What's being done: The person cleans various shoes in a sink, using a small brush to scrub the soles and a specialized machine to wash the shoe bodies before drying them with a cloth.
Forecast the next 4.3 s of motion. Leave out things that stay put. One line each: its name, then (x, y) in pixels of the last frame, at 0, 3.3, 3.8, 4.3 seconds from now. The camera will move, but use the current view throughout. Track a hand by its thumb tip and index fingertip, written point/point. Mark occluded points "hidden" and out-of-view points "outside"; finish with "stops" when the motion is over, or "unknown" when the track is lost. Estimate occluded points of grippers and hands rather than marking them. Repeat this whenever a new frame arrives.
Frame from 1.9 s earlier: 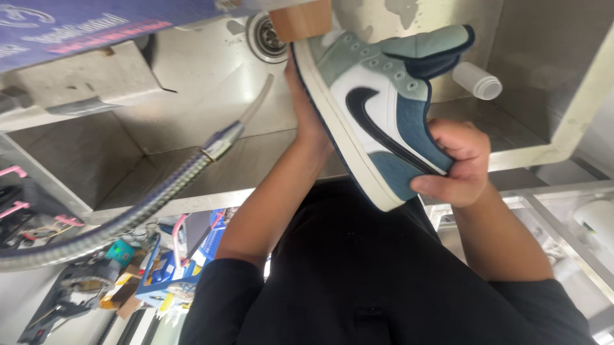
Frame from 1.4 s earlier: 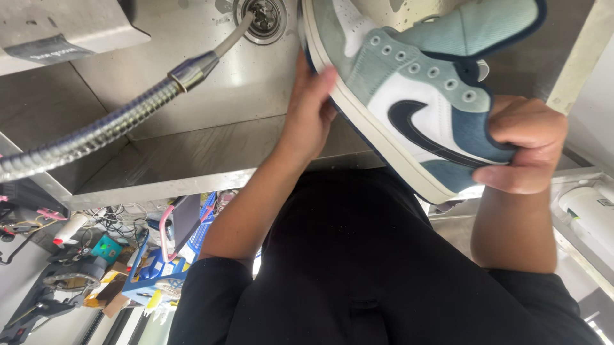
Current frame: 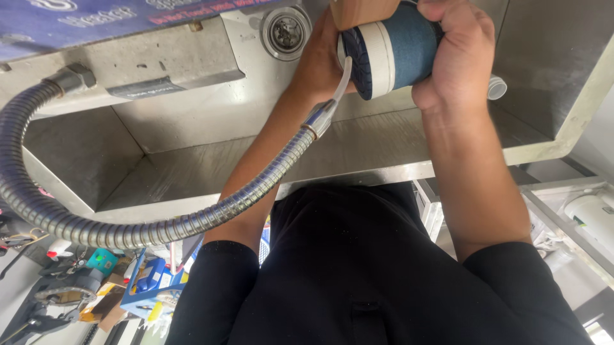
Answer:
blue, green and white Nike sneaker: (389, 53) (402, 88) (406, 100) (395, 91)
left hand: (376, 83)/(348, 1) (402, 117)/(379, 103) (406, 120)/(381, 104) (390, 125)/(364, 96)

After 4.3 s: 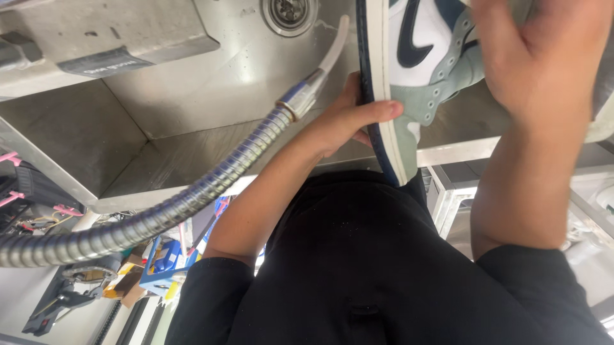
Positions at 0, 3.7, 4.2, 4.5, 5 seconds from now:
blue, green and white Nike sneaker: (408, 67) (390, 34) (379, 101) (361, 128) (328, 109)
left hand: (400, 105)/(373, 75) outside (304, 126)/(274, 71) (306, 174)/(274, 126) (316, 159)/(295, 137)

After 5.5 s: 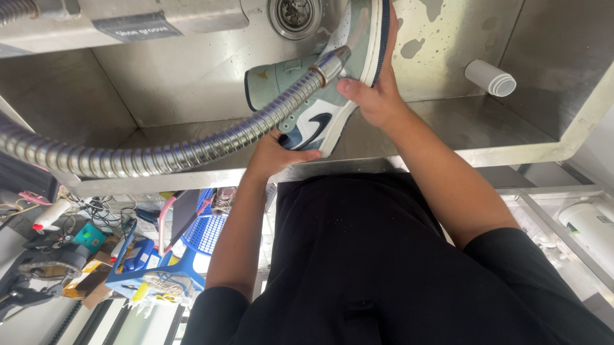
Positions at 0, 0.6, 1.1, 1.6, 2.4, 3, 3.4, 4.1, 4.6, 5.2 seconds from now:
blue, green and white Nike sneaker: (331, 91) (332, 68) (333, 62) (319, 137) (296, 214) (355, 195) (430, 242) (459, 281) (467, 257) (457, 245)
left hand: (317, 154)/(309, 130) (335, 151)/(321, 111) (338, 147)/(333, 124) (297, 189)/(289, 167) (236, 168)/(248, 148) (287, 212)/(267, 225) (386, 278)/outside (421, 280)/(443, 267) (446, 264)/(456, 253) (441, 221)/(443, 218)
right hand: (341, 88)/(383, 9) (356, 25)/outside (361, 16)/(358, 2) (361, 170)/(386, 71) (361, 331)/(349, 296) (502, 233)/(451, 174) (561, 210)/(515, 194) (451, 300)/(452, 274) (411, 300)/(414, 294) (401, 291)/(405, 295)

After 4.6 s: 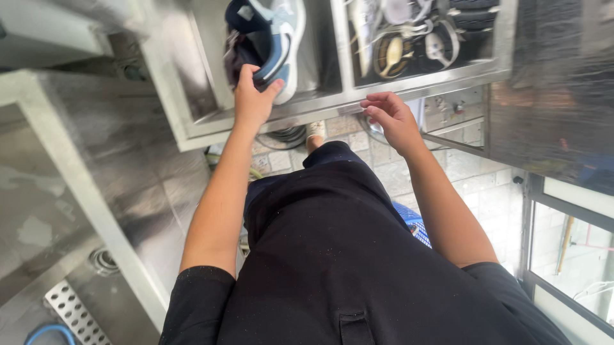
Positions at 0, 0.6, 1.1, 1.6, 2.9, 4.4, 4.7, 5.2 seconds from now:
white New Balance sneaker with black sole: hidden outside outside outside (420, 7) (278, 55) (210, 91) (29, 300)
left hand: (282, 79)/(260, 70) (275, 61)/(270, 58) (262, 124)/(262, 121) (267, 137)/(265, 134) (317, 140)/(312, 131) (243, 111)/(198, 69) (196, 142)/(136, 118) outside
right hand: (371, 108)/(369, 97) (441, 64)/(458, 48) (406, 57)/(440, 37) (433, 19)/outside (371, 39)/(425, 24) (329, 62)/outside (266, 79)/outside (98, 211)/(38, 166)

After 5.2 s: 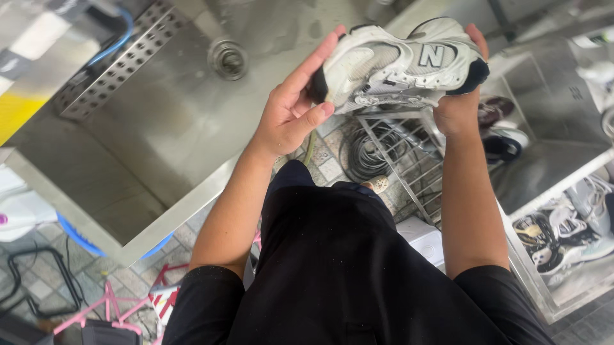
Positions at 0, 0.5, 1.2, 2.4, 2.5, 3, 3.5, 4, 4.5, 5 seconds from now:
white New Balance sneaker with black sole: (403, 67) (253, 54) (188, 95) (104, 163) (106, 162) (121, 157) (126, 161) (106, 148) (128, 136) (131, 136)
left hand: (336, 109)/(332, 44) (166, 90)/(141, 63) (176, 143)/(91, 113) (22, 175)/(71, 169) (28, 172)/(74, 168) (67, 166)/(96, 141) (58, 161)/(86, 141) (65, 137)/(76, 126) (116, 119)/(124, 109) (109, 119)/(115, 106)
right hand: (419, 80)/(471, 29) (308, 56)/outside (231, 95)/(224, 45) (138, 148)/(142, 142) (145, 144)/(144, 143) (140, 173)/(125, 162) (107, 154)/(115, 149) (97, 166)/(110, 138) (45, 144)/(63, 146) (64, 145)/(82, 144)

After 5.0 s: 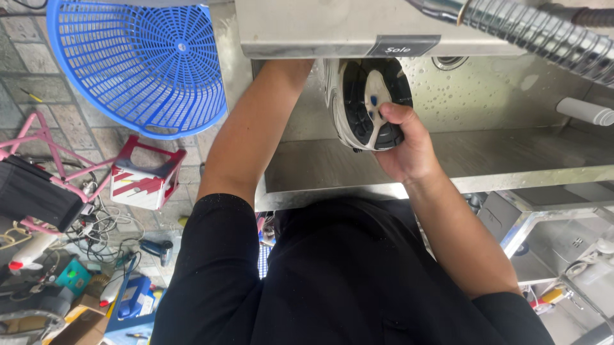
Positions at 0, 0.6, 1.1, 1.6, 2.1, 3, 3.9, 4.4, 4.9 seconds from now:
white New Balance sneaker with black sole: (365, 86) (361, 87) (358, 90) (363, 100) (369, 115) (352, 94) (342, 84) stops
left hand: outside (295, 1)/outside (283, 4)/outside (305, 6)/outside (310, 30)/(335, 29) (318, 138)/(300, 43) unknown
right hand: (388, 108)/(364, 91) (380, 101)/(357, 88) (370, 112)/(351, 92) (378, 155)/(365, 126) (395, 172)/(397, 113) (414, 107)/(403, 84) (398, 88)/(371, 61) (398, 88)/(370, 60) (404, 88)/(380, 61)

